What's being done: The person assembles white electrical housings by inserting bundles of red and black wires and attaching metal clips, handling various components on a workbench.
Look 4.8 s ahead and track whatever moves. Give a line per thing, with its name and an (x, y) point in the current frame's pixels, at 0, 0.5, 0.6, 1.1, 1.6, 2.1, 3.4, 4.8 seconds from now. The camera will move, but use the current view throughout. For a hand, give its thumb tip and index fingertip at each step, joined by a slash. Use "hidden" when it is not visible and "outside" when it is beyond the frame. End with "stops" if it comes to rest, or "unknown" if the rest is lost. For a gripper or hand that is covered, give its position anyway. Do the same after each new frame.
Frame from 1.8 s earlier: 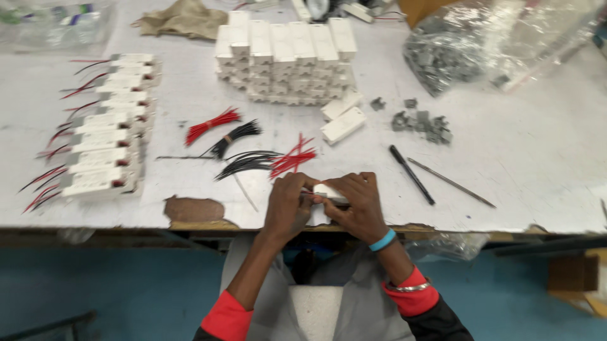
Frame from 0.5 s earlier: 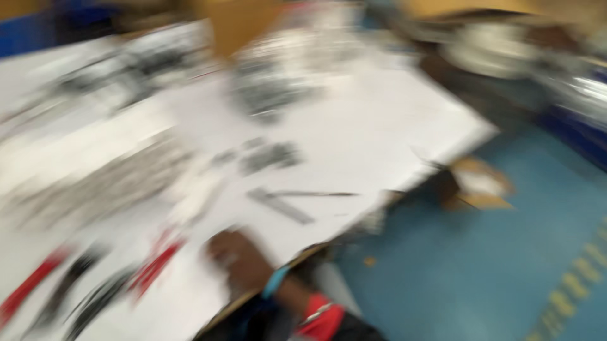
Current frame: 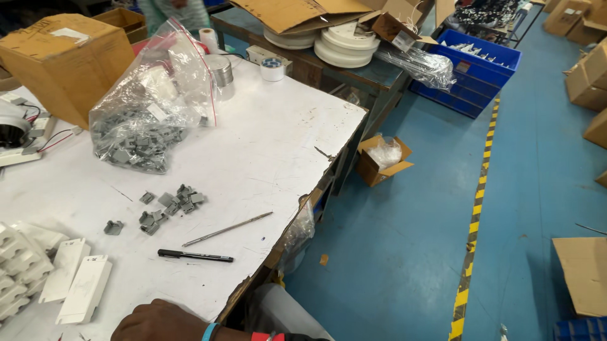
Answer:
white electrical housing: (83, 289) (83, 289) (83, 289) (83, 289) (58, 298) outside outside outside
thin metal screwdriver: (228, 229) (228, 229) (228, 229) (228, 229) (228, 229) (228, 229) (228, 229) outside
left hand: (103, 248)/(84, 229) (144, 248)/(129, 230) (136, 258)/(120, 241) outside (85, 307)/(57, 314) outside outside outside
right hand: outside outside outside (109, 336)/(105, 331) (116, 323)/(110, 316) outside outside (11, 309)/(69, 324)

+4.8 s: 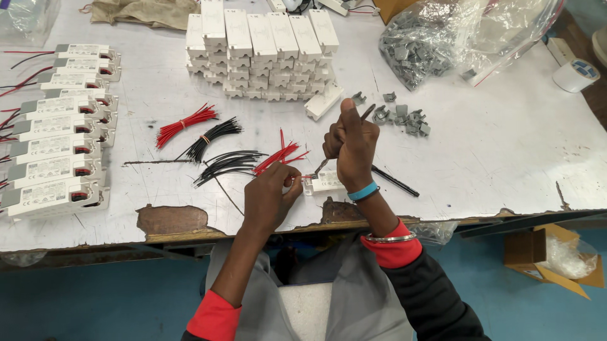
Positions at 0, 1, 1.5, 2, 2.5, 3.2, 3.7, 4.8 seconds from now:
thin metal screwdriver: (344, 139) (340, 141) (348, 147) (384, 163) (385, 167) (388, 172) (389, 173) (353, 143)
short black wire: hidden hidden hidden hidden hidden hidden (246, 148) (303, 178)
left hand: (300, 180)/(295, 178) (306, 182)/(300, 180) (299, 176)/(296, 172) (252, 173)/(257, 169) (225, 157)/(226, 156) (239, 149)/(241, 148) (235, 141)/(238, 143) (301, 181)/(299, 175)
right hand: (354, 104)/(352, 141) (342, 114)/(347, 148) (355, 118)/(355, 152) (406, 132)/(393, 168) (405, 136)/(393, 173) (406, 141)/(395, 178) (408, 143)/(396, 179) (356, 110)/(358, 148)

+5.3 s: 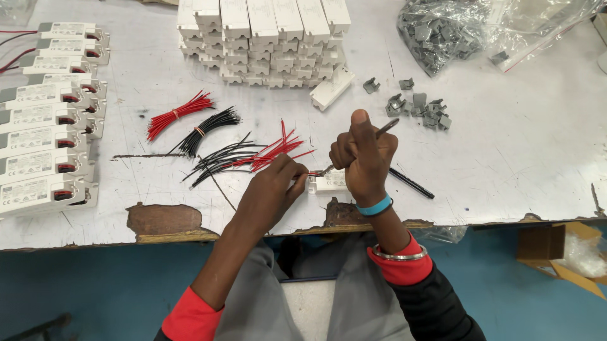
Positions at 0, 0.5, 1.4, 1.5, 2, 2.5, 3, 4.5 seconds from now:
thin metal screwdriver: (359, 147) (372, 154) (462, 188) stops
short red wire: (312, 172) (312, 172) (340, 181) (340, 181) (331, 181) (307, 189) hidden (316, 206)
short black wire: (309, 175) (313, 171) (311, 169) (311, 169) (309, 169) (298, 176) hidden (298, 189)
small grey clip: hidden hidden (436, 120) (441, 124) (443, 121) (318, 168) (310, 179) (311, 191)
left hand: (305, 179)/(302, 173) (307, 178)/(306, 173) (308, 168)/(302, 166) (307, 167)/(302, 165) (305, 169)/(301, 165) (300, 173)/(301, 168) (298, 176)/(301, 173) (313, 190)/(310, 175)
right hand: (366, 115)/(365, 155) (392, 122)/(386, 158) (432, 128)/(436, 113) (430, 129)/(434, 117) (433, 126)/(445, 112) (316, 177)/(312, 161) (320, 197)/(313, 172) (312, 196)/(321, 177)

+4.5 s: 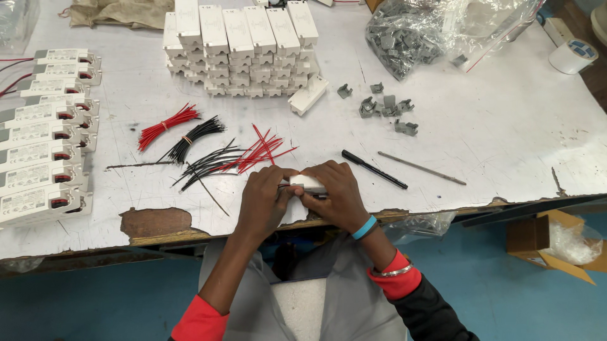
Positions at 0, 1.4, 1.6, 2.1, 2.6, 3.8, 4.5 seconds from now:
white electrical housing: (309, 185) (306, 184) (306, 186) (305, 184) (121, 153) (57, 86) (46, 83)
short red wire: (284, 185) (277, 185) (277, 185) hidden hidden outside hidden
small grey clip: (296, 189) (291, 186) (292, 187) (206, 184) (87, 179) hidden hidden
left hand: (297, 188)/(294, 174) (296, 191)/(289, 177) (293, 188)/(288, 176) (297, 187)/(293, 173) (143, 190)/(98, 152) (73, 89)/(52, 82) (204, 31)/(178, 40)
right hand: (296, 193)/(304, 175) (294, 194)/(303, 176) (291, 193)/(303, 178) (307, 180)/(304, 171) (324, 164)/(321, 157) (316, 170)/(315, 164) (315, 169)/(314, 165)

